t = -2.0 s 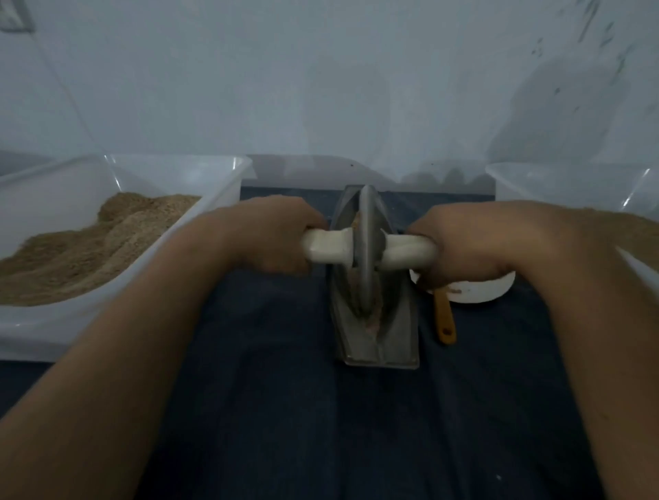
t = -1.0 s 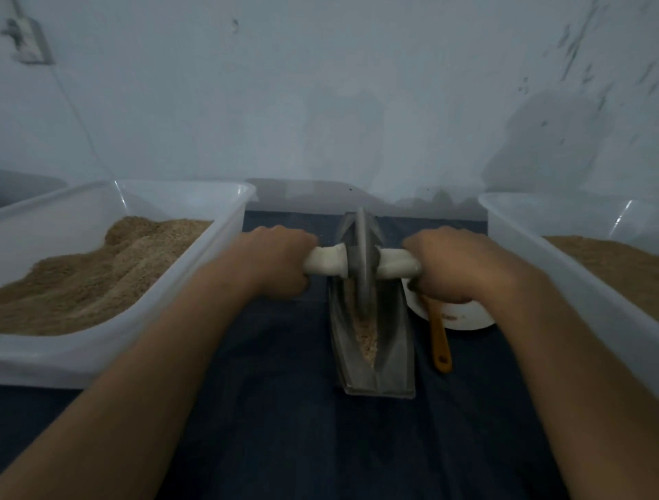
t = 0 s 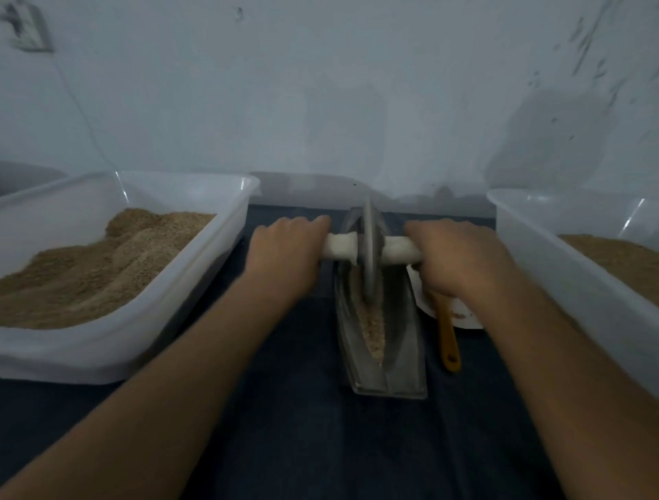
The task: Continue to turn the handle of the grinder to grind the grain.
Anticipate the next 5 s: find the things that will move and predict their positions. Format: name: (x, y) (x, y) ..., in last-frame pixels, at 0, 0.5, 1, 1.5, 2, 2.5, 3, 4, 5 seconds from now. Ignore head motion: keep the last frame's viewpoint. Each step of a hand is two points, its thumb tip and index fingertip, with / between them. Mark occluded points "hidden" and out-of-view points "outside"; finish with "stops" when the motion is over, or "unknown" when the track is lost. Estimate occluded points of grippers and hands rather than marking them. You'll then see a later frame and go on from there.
metal grinding wheel with white handles: (370, 248) (379, 276) (376, 273) (362, 242) (370, 237) (375, 268) (374, 277) (363, 240) (373, 279)
left hand: (310, 256)/(318, 236) (313, 295)/(320, 283) (313, 293)/(319, 276) (312, 259)/(313, 242) (309, 245)/(318, 227) (314, 277)/(322, 263) (309, 295)/(315, 284) (315, 244)/(313, 240) (312, 299)/(313, 289)
right hand: (422, 259)/(414, 248) (432, 314)/(427, 302) (438, 302)/(429, 296) (419, 244)/(411, 235) (423, 249)/(416, 238) (434, 284)/(418, 279) (435, 298)/(424, 295) (424, 250)/(415, 230) (435, 297)/(424, 297)

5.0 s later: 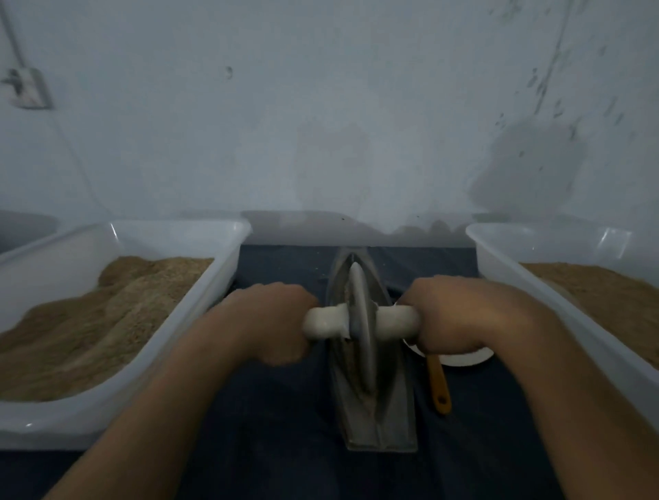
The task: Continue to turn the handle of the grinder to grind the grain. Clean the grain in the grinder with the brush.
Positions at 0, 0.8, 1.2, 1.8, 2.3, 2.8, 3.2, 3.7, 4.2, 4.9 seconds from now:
metal grinding wheel with white handles: (361, 322) (352, 287) (340, 268) (323, 253) (315, 250) (315, 250) (319, 251) (329, 252) stops
orange-handled brush: (435, 369) (435, 369) (430, 348) (424, 227) (367, 247) (381, 238) (385, 281) (392, 281) (388, 310) (380, 311)
left hand: (304, 344)/(305, 334) (306, 313)/(299, 314) (311, 305)/(309, 293) (310, 299)/(308, 283) (302, 297)/(299, 293) (302, 295)/(298, 288) (306, 293)/(303, 282) (317, 294)/(313, 274) (311, 299)/(306, 287) (311, 297)/(304, 287)
right hand: (422, 336)/(411, 337) (438, 301)/(423, 274) (477, 421)/(443, 401) (430, 219)/(429, 225) (372, 234)/(375, 247) (388, 209)/(391, 230) (390, 241)/(399, 267) (405, 235)/(422, 261) (388, 211)/(410, 263) (381, 222)/(403, 268)

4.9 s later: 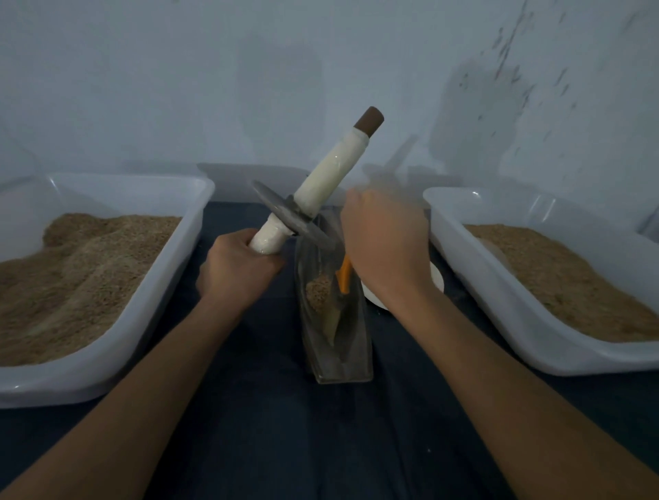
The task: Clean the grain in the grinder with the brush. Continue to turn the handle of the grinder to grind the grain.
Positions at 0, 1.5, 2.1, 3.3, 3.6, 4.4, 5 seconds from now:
metal grinding wheel with white handles: (293, 215) (299, 230) (309, 244) (330, 257) (324, 261) (324, 241) (328, 259)
orange-handled brush: (346, 271) (380, 233) (397, 286) (393, 316) stops
left hand: (281, 258)/(274, 249) (270, 262)/(264, 256) (269, 269)/(268, 262) (277, 264)/(281, 249) (276, 276)/(285, 261) (283, 246)/(285, 237) (275, 262)/(280, 251)
right hand: (349, 190)/(368, 234) (424, 180)/(415, 218) (394, 302)/(386, 291) (369, 265)/(376, 259) (370, 274)/(372, 266) (360, 252)/(360, 244) (372, 265)/(367, 259)

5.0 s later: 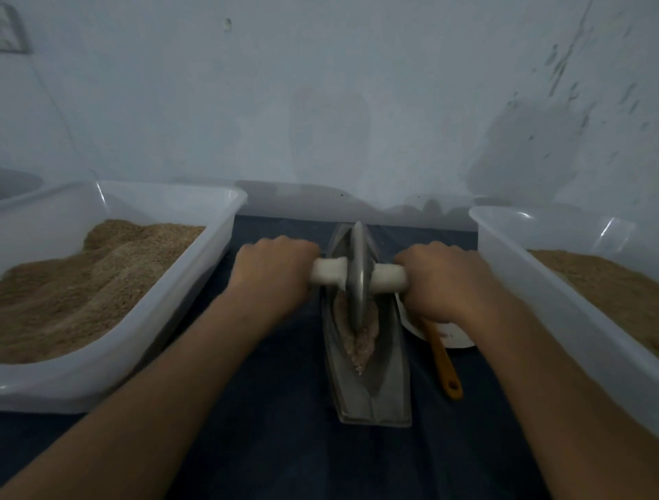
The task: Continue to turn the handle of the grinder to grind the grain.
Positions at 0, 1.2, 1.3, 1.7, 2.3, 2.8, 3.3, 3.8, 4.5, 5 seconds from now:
metal grinding wheel with white handles: (359, 275) (372, 298) (364, 282) (363, 288) (360, 291) (356, 272) (351, 258) (358, 272) (357, 253) (358, 270)
left hand: (302, 276)/(308, 264) (311, 316)/(308, 300) (314, 291)/(313, 275) (307, 301)/(308, 281) (299, 315)/(306, 292) (299, 286)/(306, 269) (303, 267)/(302, 256) (304, 283)/(307, 270) (295, 266)/(308, 244) (311, 279)/(310, 263)
right hand: (410, 285)/(404, 278) (421, 338)/(405, 324) (409, 310)/(406, 298) (404, 314)/(407, 305) (402, 311)/(402, 302) (401, 278)/(402, 272) (400, 262)/(401, 254) (404, 277)/(399, 273) (406, 266)/(400, 252) (404, 278)/(404, 272)

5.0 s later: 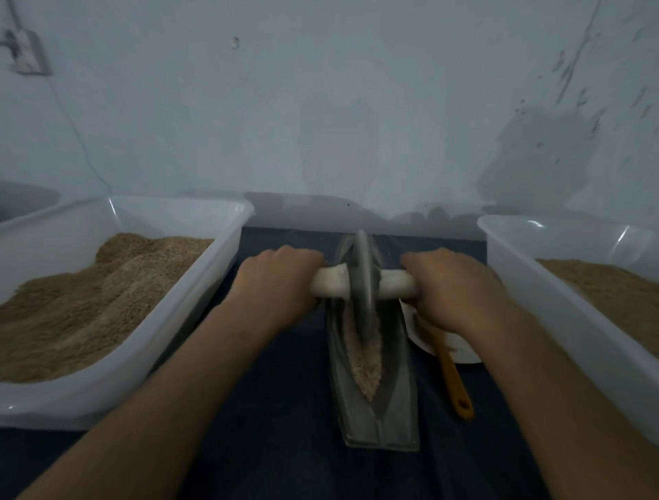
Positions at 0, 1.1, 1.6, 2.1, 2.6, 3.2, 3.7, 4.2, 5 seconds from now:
metal grinding wheel with white handles: (364, 283) (359, 295) (365, 315) (365, 308) (359, 296) (361, 286) (365, 268) (362, 274) (363, 282)
left hand: (316, 293)/(315, 277) (310, 314)/(318, 297) (304, 344)/(317, 321) (304, 327)/(311, 312) (306, 314)/(310, 294) (310, 297)/(311, 281) (308, 274)/(317, 256) (305, 290)/(316, 261) (312, 291)/(312, 272)
right hand: (411, 291)/(411, 285) (412, 299)/(413, 297) (415, 334)/(420, 326) (417, 328)/(422, 319) (415, 305)/(419, 301) (414, 300)/(417, 291) (411, 287)/(409, 272) (416, 291)/(409, 274) (413, 297)/(407, 286)

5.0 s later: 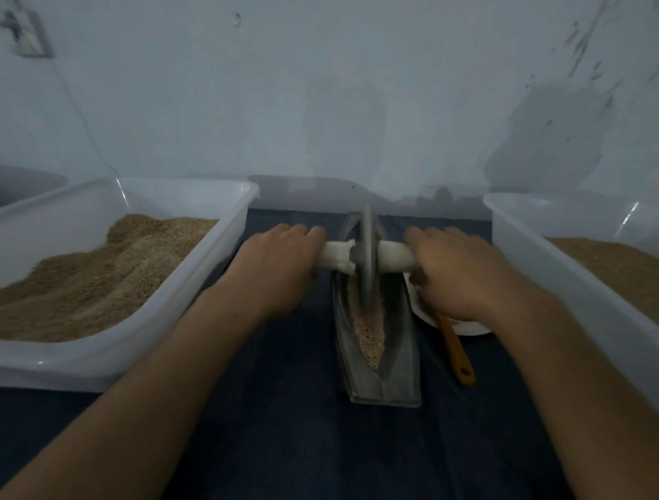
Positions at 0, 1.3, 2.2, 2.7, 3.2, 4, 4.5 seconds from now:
metal grinding wheel with white handles: (368, 257) (378, 290) (365, 251) (368, 253) (374, 266) (365, 252) (368, 246)
left hand: (318, 266)/(318, 248) (311, 308)/(319, 295) (311, 261)/(312, 247) (316, 259)/(317, 245) (312, 273)/(319, 262) (313, 261)/(313, 247) (312, 252)/(315, 235)
right hand: (417, 271)/(412, 260) (434, 312)/(423, 304) (418, 258)/(408, 247) (413, 266)/(410, 254) (427, 280)/(422, 273) (427, 261)/(406, 245) (432, 260)/(411, 241)

